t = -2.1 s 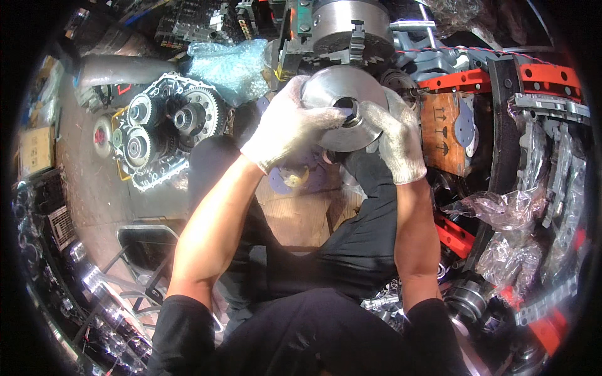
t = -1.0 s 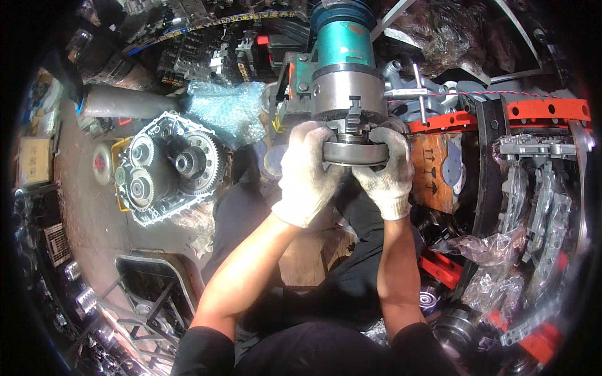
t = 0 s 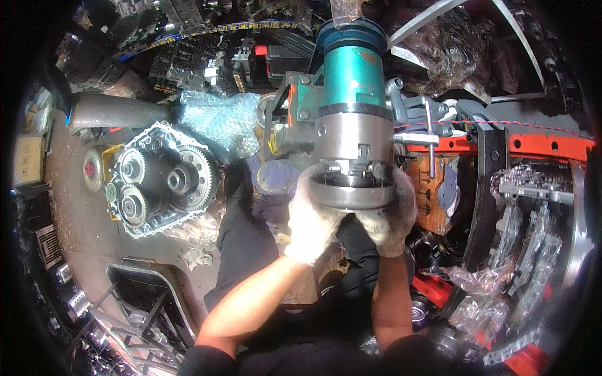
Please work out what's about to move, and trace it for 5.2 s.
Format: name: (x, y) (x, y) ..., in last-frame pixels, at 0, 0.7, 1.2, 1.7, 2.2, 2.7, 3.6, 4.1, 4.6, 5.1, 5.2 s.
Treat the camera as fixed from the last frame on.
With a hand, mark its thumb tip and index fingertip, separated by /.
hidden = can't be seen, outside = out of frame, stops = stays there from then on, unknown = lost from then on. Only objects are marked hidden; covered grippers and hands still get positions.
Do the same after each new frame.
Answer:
round steel clutch drum: (352, 191) (347, 216) (348, 196) (351, 202) (349, 203) (324, 232) (254, 209) (269, 220) (273, 198) (269, 178) (271, 179)
steel T-handle chuck key: (426, 139) (426, 139) (426, 139) (426, 139) (426, 139) (426, 139) (429, 124) (430, 122) (428, 121) (425, 114) (426, 115)
left hand: (354, 198)/(321, 164) (341, 209)/(310, 177) (342, 198)/(318, 170) (348, 199)/(318, 169) (343, 203)/(311, 170) (331, 228)/(294, 180) (239, 182)/(273, 153) (241, 179)/(276, 154) (251, 169)/(288, 150) (250, 163)/(288, 150) (249, 163)/(287, 151)
right hand: (352, 200)/(386, 169) (361, 210)/(384, 184) (350, 203)/(380, 175) (358, 209)/(388, 178) (351, 212)/(380, 185) (335, 254)/(353, 257) (430, 126)/(437, 107) (432, 131)/(431, 92) (420, 119)/(419, 101) (418, 107)/(429, 111) (419, 106)/(429, 110)

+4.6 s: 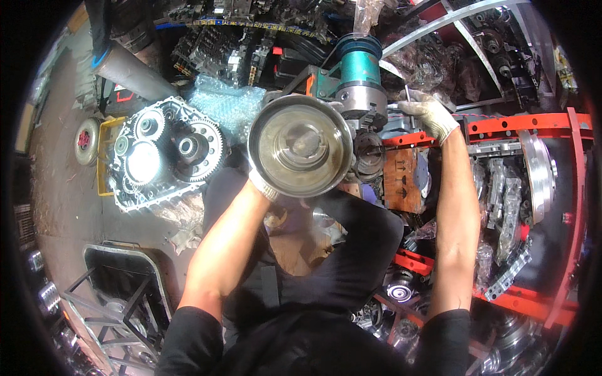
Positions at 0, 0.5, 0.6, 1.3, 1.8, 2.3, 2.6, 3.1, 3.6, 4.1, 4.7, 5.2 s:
round steel clutch drum: (300, 146) (294, 135) (296, 135) (305, 153) (296, 139) (310, 146) (321, 150) (320, 148) (341, 154) (347, 164) (335, 181) (334, 182)
steel T-handle chuck key: (406, 106) (403, 105) (404, 106) (404, 106) (397, 101) (388, 100) (391, 97) (397, 90) stops
left hand: (290, 119)/(315, 112) (283, 119)/(310, 116) (282, 119)/(311, 115) (291, 129)/(312, 120) (313, 142)/(323, 128) (316, 149)/(323, 141) (332, 160)/(342, 151) (328, 160)/(325, 147) (331, 144)/(317, 123) (342, 157)/(324, 130) (337, 184)/(309, 146) (342, 173)/(316, 133)
right hand: (401, 103)/(400, 94) (399, 99)/(406, 103) (399, 98)/(406, 103) (396, 114)/(399, 100) (397, 99)/(398, 96) (391, 88)/(394, 80) (381, 92)/(385, 73) (370, 157)/(383, 131) (340, 159)/(354, 139) (371, 162)/(357, 150) (362, 174)/(349, 161) (356, 176)/(340, 166)

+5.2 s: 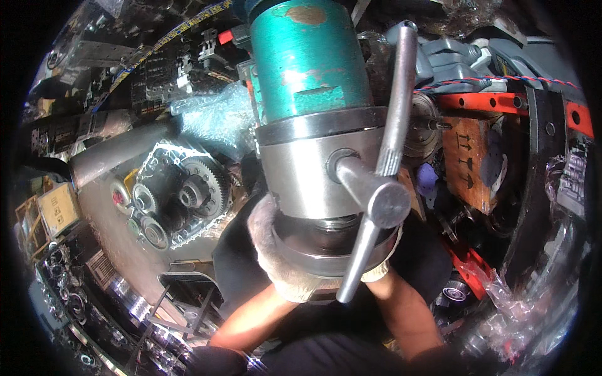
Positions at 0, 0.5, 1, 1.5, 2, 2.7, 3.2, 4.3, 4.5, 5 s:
round steel clutch drum: (331, 247) (334, 247) (335, 249) (335, 247) (336, 243) (289, 235) (269, 232) (232, 210) (224, 214) (218, 216)
steel T-handle chuck key: (380, 197) (380, 197) (380, 197) (380, 197) (380, 197) (380, 197) (394, 87) (385, 7) (387, 9) (393, 115)
left hand: (338, 240)/(273, 204) (346, 249)/(286, 210) (346, 248)/(298, 214) (331, 229)/(289, 212) (328, 229)/(285, 210) (290, 236)/(242, 219) (267, 235)/(220, 216) (240, 225)/(194, 207) (236, 228)/(188, 209) (232, 232)/(186, 210)

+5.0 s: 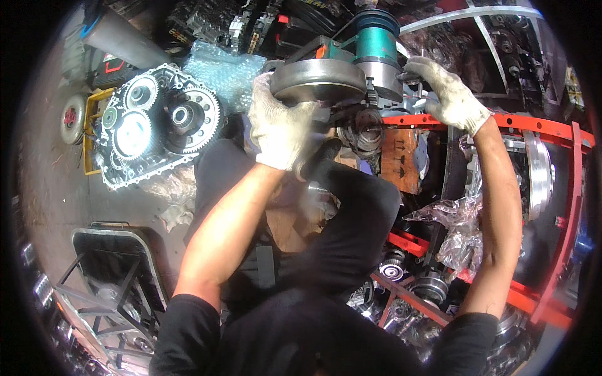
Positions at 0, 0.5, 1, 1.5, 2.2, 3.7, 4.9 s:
round steel clutch drum: (318, 82) (316, 83) (319, 82) (317, 82) (316, 81) (318, 84) (304, 89)
steel T-handle chuck key: (410, 73) (403, 55) (402, 55) (409, 75) (418, 75) (408, 73) (410, 74)
left hand: (313, 100)/(277, 75) (312, 100)/(276, 77) (317, 100)/(280, 78) (313, 100)/(278, 77) (314, 100)/(277, 78) (314, 100)/(279, 79) (298, 106)/(272, 82)
right hand: (421, 92)/(412, 66) (401, 63)/(402, 64) (399, 60)/(405, 63) (400, 76)/(410, 56) (409, 80)/(422, 49) (401, 65)/(410, 70) (428, 82)/(422, 58)

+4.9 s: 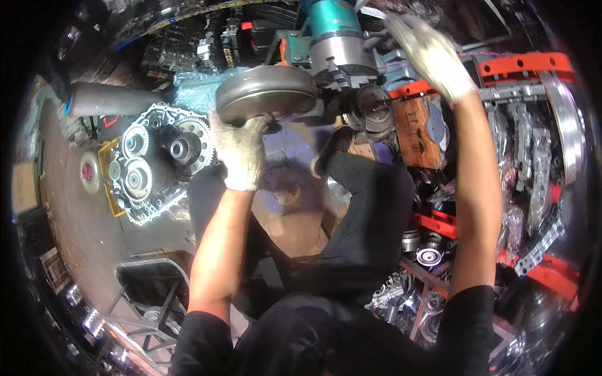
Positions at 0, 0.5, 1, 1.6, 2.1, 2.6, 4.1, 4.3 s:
round steel clutch drum: (266, 95) (273, 97) (311, 122) (333, 140) (333, 139) (336, 135) (327, 132) (331, 134)
left hand: (265, 115)/(233, 99) (272, 116)/(237, 98) (304, 122)/(278, 101) (323, 139)/(298, 116) (319, 132)/(300, 112) (317, 125)/(302, 113) (321, 129)/(295, 106) (321, 130)/(298, 106)
right hand: (401, 40)/(383, 15) (395, 52)/(391, 36) (396, 64)/(391, 54) (393, 53)/(380, 29) (390, 37)/(402, 57) (386, 17)/outside (346, 10)/(371, 53) (380, 67)/(378, 51)

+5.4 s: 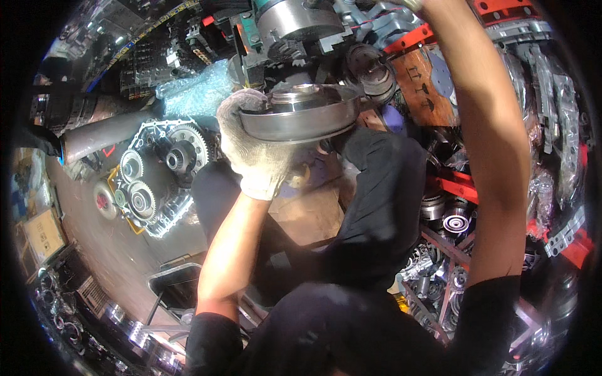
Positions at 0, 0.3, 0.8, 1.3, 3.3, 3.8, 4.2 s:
round steel clutch drum: (300, 113) (302, 111) (303, 110) (300, 108) (309, 112) (315, 111) (316, 112)
steel T-handle chuck key: (312, 3) (311, 4) (307, 5) (313, 3) (357, 2) stops
left hand: (295, 113)/(252, 93) (298, 113)/(254, 95) (308, 114)/(258, 93) (300, 112)/(250, 93) (309, 115)/(267, 94) (308, 111)/(273, 93) (308, 111)/(274, 93)
right hand: outside (284, 51)/outside (284, 2)/outside (338, 23)/(359, 20) outside outside outside

